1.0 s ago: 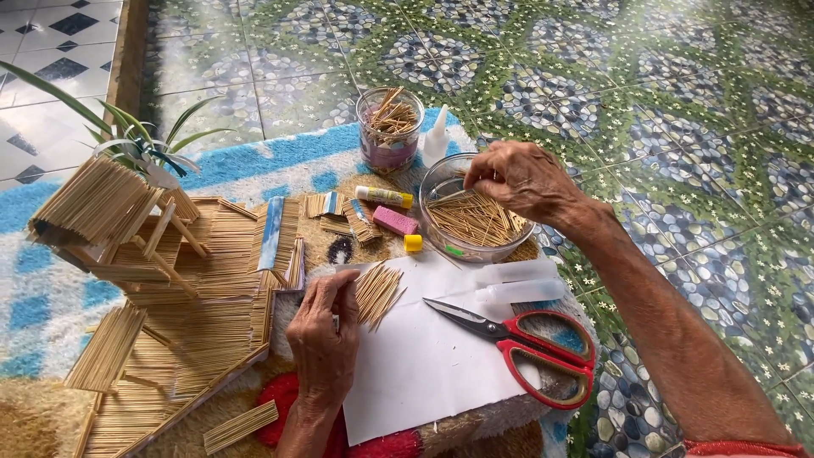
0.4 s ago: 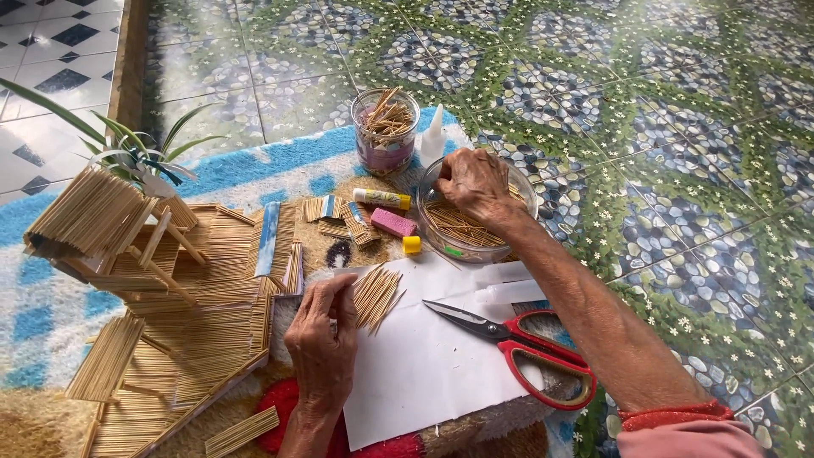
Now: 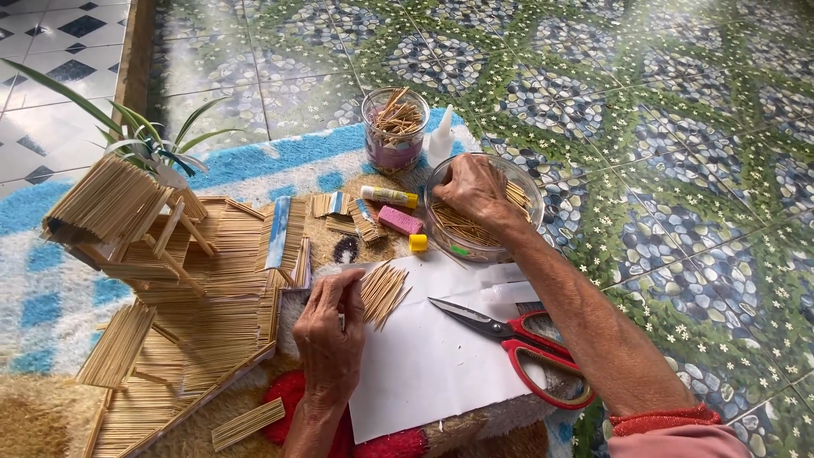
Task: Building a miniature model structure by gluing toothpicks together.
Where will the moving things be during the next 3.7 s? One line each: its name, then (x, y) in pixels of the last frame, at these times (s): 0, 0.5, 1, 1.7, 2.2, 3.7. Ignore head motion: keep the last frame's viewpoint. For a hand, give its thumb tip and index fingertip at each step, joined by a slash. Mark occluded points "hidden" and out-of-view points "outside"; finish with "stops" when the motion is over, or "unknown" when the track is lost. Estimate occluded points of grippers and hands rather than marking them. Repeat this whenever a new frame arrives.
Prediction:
wooden toothpick: hidden hidden (440, 188) (389, 101) hidden hidden
right hand: (440, 190)/(447, 193) (442, 190)/(445, 189) (449, 170)/(449, 177) (409, 92)/(405, 90) (477, 193)/(472, 192) (444, 217)/(454, 206)

